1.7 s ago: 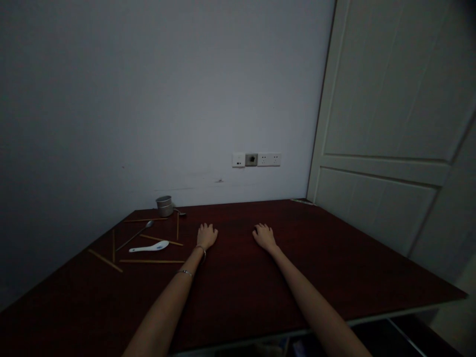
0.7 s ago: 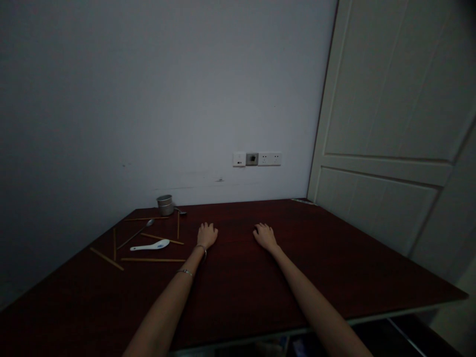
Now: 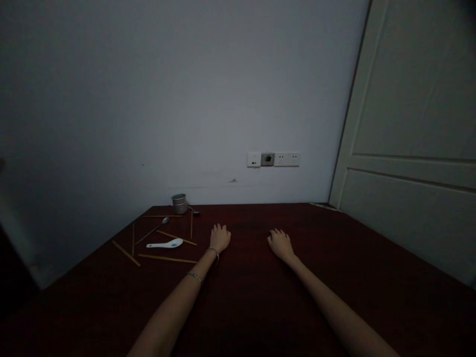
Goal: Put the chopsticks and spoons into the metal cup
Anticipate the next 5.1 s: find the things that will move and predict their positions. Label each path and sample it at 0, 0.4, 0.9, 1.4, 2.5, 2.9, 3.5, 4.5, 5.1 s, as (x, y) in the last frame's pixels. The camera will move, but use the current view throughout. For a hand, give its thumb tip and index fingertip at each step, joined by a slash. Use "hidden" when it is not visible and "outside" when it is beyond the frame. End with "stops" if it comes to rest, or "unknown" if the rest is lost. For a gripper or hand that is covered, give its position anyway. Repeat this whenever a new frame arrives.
wooden chopstick: (167, 259) (167, 259) (167, 259) (167, 259) (167, 259) (171, 258) (167, 258) (243, 233) (250, 238)
wooden chopstick: (176, 238) (176, 238) (176, 238) (176, 238) (176, 238) (176, 239) (185, 225) (243, 224) (251, 234)
right hand: (270, 237)/(270, 233) (271, 238)/(271, 233) (270, 240)/(271, 234) (227, 215)/(224, 211) (171, 238)/(173, 237) (173, 238)/(171, 238) (182, 221)/(182, 222) (240, 219)/(240, 220) (243, 223)/(241, 225)

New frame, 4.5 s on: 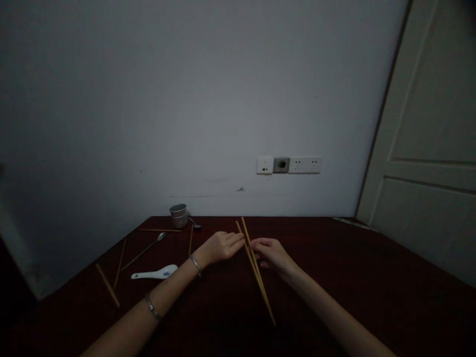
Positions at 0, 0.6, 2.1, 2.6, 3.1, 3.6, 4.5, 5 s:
wooden chopstick: (255, 272) (264, 276) (253, 282) (249, 285) (247, 290) (247, 295) (238, 304) (236, 305)
wooden chopstick: (254, 261) (266, 275) (255, 282) (252, 286) (251, 289) (249, 293) (241, 305) (240, 305)
left hand: (238, 246)/(244, 243) (245, 252)/(250, 248) (252, 244)/(250, 252) (250, 250)/(244, 256) (250, 253)/(245, 258) (250, 254)/(242, 265) (240, 264)/(235, 267) (240, 264)/(234, 267)
right hand: (250, 247)/(249, 248) (254, 251)/(251, 252) (248, 257)/(250, 260) (246, 264)/(251, 270) (246, 277)/(250, 282) (244, 280)/(246, 278) (235, 291)/(238, 285) (235, 287)/(235, 288)

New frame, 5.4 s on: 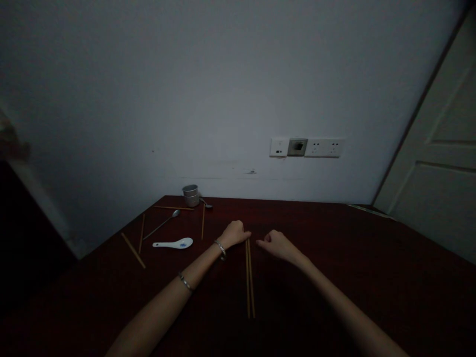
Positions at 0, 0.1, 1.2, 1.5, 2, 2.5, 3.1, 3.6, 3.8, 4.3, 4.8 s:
wooden chopstick: (133, 250) (133, 250) (133, 250) (133, 250) (132, 256) (127, 257) (134, 227) (202, 228) (226, 231) (262, 239) (263, 243)
wooden chopstick: (141, 234) (141, 234) (141, 234) (141, 234) (141, 234) (140, 237) (161, 211) (214, 224) (234, 228) (265, 241) (266, 245)
left hand: (250, 233)/(243, 238) (249, 229)/(243, 235) (119, 243)/(111, 252) (129, 241)/(120, 251) (130, 242)/(124, 250) (131, 241)/(123, 248) (136, 210)/(131, 218) (203, 203)/(198, 213) (226, 203)/(222, 214) (259, 209)/(255, 220) (260, 215)/(256, 225)
right hand: (258, 242)/(267, 253) (264, 236)/(271, 246) (165, 219)/(165, 219) (148, 225)/(148, 224) (138, 232)/(144, 226) (140, 230)/(143, 229) (162, 199)/(163, 206) (210, 206)/(212, 215) (229, 210)/(231, 218) (259, 218)/(259, 225) (259, 224)/(261, 232)

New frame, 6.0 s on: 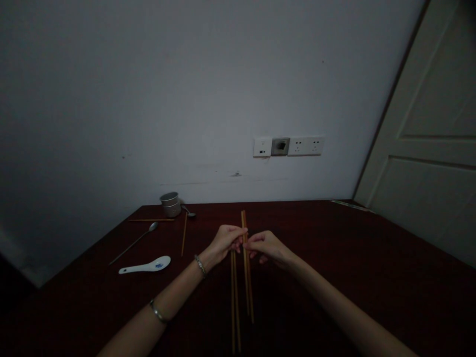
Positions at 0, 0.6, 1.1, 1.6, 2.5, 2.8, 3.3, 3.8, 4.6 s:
wooden chopstick: (245, 264) (242, 265) (242, 269) (242, 282) (243, 290) stops
wooden chopstick: (248, 267) (246, 267) (246, 271) (246, 284) (247, 292) stops
left hand: (249, 229)/(244, 240) (248, 226)/(243, 236) (249, 231)/(243, 240) (231, 221)/(231, 232) (221, 226)/(222, 233) (220, 226)/(222, 234) (219, 228)/(221, 234) (219, 230)/(221, 235) (169, 198)/(171, 202)
right hand: (243, 246)/(245, 250) (245, 213)/(246, 219) (242, 219)/(244, 223) (241, 232)/(245, 236) (236, 248)/(241, 244) (234, 249)/(241, 246) (236, 249)/(241, 247) (244, 230)/(246, 239) (204, 220)/(205, 226)

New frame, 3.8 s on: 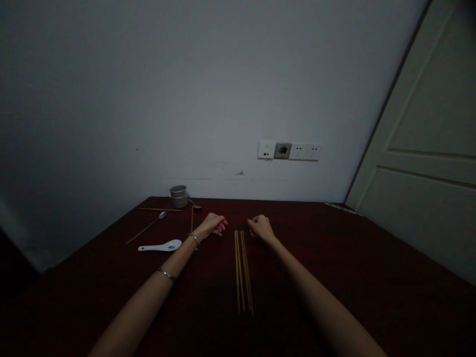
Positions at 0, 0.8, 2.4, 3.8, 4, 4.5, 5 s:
wooden chopstick: (160, 209) (160, 209) (159, 195) (245, 215) (248, 216) (248, 218) (251, 221)
wooden chopstick: (192, 221) (192, 221) (200, 219) (251, 217) (250, 219) (250, 219) (253, 222)
left hand: (225, 220)/(227, 225) (184, 188)/(185, 192) (146, 202)/(147, 203) (248, 216)/(246, 217) (249, 218)/(249, 219) (251, 218)/(250, 219) (256, 222)/(252, 223)
right hand: (247, 222)/(249, 229) (213, 210)/(213, 216) (198, 207)/(202, 213) (248, 205)/(248, 208) (247, 205)/(248, 209) (247, 206)/(248, 210) (251, 203)/(251, 204)

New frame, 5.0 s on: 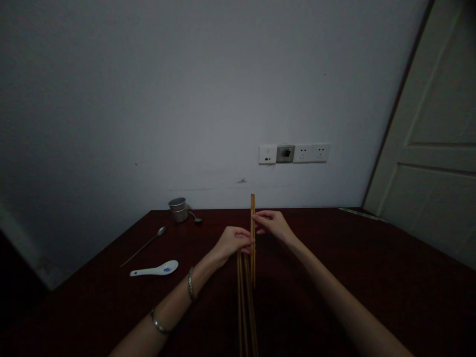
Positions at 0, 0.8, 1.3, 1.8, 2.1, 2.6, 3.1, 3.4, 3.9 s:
wooden chopstick: (251, 240) (257, 246) (260, 262) (261, 293) stops
wooden chopstick: (254, 241) (260, 247) (262, 263) (264, 292) stops
left hand: (258, 241)/(254, 240) (264, 248)/(259, 247) (249, 235)/(247, 239) (231, 231)/(230, 236) (229, 233)/(228, 238) (227, 234)/(226, 238) stops
right hand: (251, 217)/(252, 218) (256, 214)/(258, 216) (256, 228)/(260, 230) (253, 254)/(256, 257) (251, 259)/(253, 256) (252, 260)/(257, 254) (251, 260)/(256, 260) (250, 260)/(255, 258) (262, 241)/(263, 243)

